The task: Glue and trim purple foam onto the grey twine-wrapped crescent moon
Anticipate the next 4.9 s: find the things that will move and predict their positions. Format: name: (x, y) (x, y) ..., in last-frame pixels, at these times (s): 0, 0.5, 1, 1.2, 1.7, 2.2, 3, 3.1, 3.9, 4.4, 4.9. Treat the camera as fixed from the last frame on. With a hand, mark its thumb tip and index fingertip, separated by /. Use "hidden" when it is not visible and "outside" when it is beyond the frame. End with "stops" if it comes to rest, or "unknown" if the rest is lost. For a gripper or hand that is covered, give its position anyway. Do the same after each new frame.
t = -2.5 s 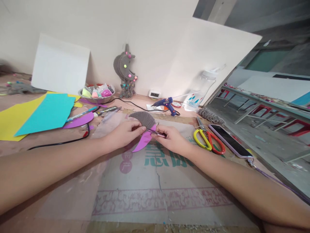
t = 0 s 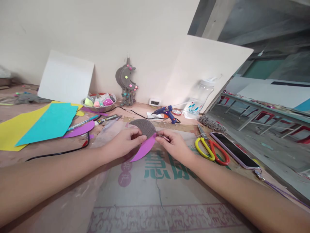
small metal thread snips: (164, 137) (166, 133) (162, 137) (163, 133) (165, 142) (163, 140) (157, 141) (157, 141) (156, 142) (152, 144) (151, 144)
left hand: (147, 137)/(138, 144) (148, 137)/(137, 145) (149, 139)/(139, 146) (148, 138)/(138, 145) (148, 135)/(145, 138) (146, 134)/(147, 142) (144, 132)/(140, 141) (144, 131)/(140, 141) (145, 133)/(140, 142) stops
right hand: (156, 138)/(155, 140) (159, 134)/(162, 137) (154, 139)/(156, 144) (156, 136)/(157, 141) (158, 143)/(157, 140) (161, 143)/(155, 134) (157, 144)/(153, 136) (156, 144)/(153, 138) (154, 147)/(154, 139) (153, 148)/(153, 144) (152, 148)/(153, 144)

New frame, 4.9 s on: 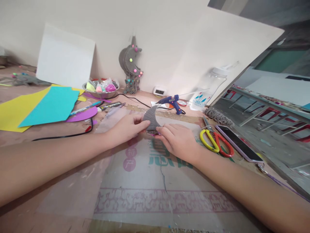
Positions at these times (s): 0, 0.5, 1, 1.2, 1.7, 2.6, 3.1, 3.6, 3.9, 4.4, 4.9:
small metal thread snips: (156, 133) (162, 131) (167, 128) (167, 128) (167, 130) (168, 131) (166, 131) (164, 131) (164, 131) (162, 129) (169, 124)
right hand: (157, 136)/(158, 133) (159, 135)/(160, 127) (164, 131)/(159, 118) (163, 132)/(158, 118) (163, 133)/(158, 120) (164, 133)/(159, 119) (160, 135)/(160, 128) (159, 135)/(158, 129) (158, 137)/(157, 127) (162, 132)/(156, 120) (162, 129)/(162, 121)

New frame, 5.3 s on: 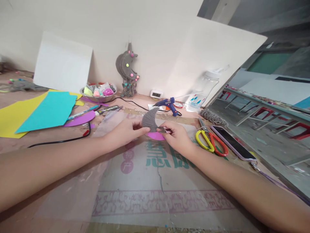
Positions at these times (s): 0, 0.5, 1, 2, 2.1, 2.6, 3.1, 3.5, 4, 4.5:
left hand: (151, 128)/(146, 134) (149, 129)/(145, 136) (145, 120)/(141, 129) (147, 122)/(147, 128) (150, 128)/(149, 130) (150, 130)/(151, 133) (149, 130)/(143, 136) (148, 127)/(143, 135) (148, 124)/(142, 132) (147, 124)/(141, 132)
right hand: (164, 132)/(160, 133) (167, 132)/(161, 130) (168, 131)/(162, 129) (167, 133)/(161, 132) (167, 134)/(160, 133) (166, 134)/(159, 134) (165, 131)/(161, 132) (164, 129)/(163, 132) (163, 130)/(162, 133) (159, 132)/(157, 126)

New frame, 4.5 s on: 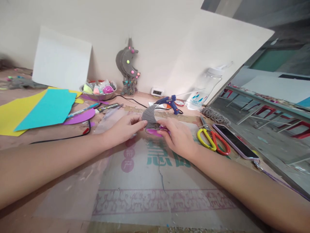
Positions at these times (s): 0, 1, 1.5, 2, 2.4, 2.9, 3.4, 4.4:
small metal thread snips: (161, 128) (156, 129) (156, 129) stops
right hand: (160, 131)/(158, 124) (158, 132)/(158, 129) (159, 132)/(159, 128) (159, 132)/(158, 130) (158, 132)/(159, 129) (158, 133)/(158, 129) stops

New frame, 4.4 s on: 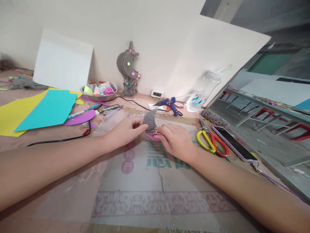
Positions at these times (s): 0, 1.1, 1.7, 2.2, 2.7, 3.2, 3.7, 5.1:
small metal thread snips: (155, 133) (154, 133) (154, 133) (154, 133) (165, 130) (168, 128) (167, 128) (165, 134)
left hand: (148, 126)/(139, 133) (148, 126)/(140, 133) (148, 126)/(140, 133) (148, 126)/(140, 133) (148, 124)/(142, 132) (150, 132)/(147, 135) unknown
right hand: (158, 136)/(157, 132) (160, 135)/(158, 134) (160, 136)/(157, 133) (159, 136)/(157, 134) (166, 133)/(160, 131) (166, 129)/(165, 131) (166, 129)/(164, 132) (169, 135)/(158, 134)

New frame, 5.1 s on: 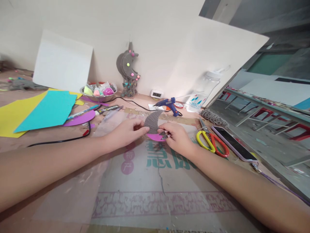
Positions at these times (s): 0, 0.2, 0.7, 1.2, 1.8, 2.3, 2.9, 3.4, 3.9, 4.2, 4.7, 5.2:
small metal thread snips: (165, 135) (165, 134) (165, 137) (165, 137) (164, 137) (164, 132) (161, 127) (162, 134) (163, 134) (163, 133) (164, 133) (155, 132)
right hand: (168, 136)/(158, 134) (167, 136)/(158, 134) (166, 137)/(160, 136) (164, 136)/(160, 137) (164, 137)/(159, 137) (163, 134)/(162, 129) (161, 130)/(157, 122) (159, 135)/(159, 133) (163, 136)/(160, 136) (163, 136)/(160, 136) (160, 134)/(160, 133) (160, 134)/(155, 127)

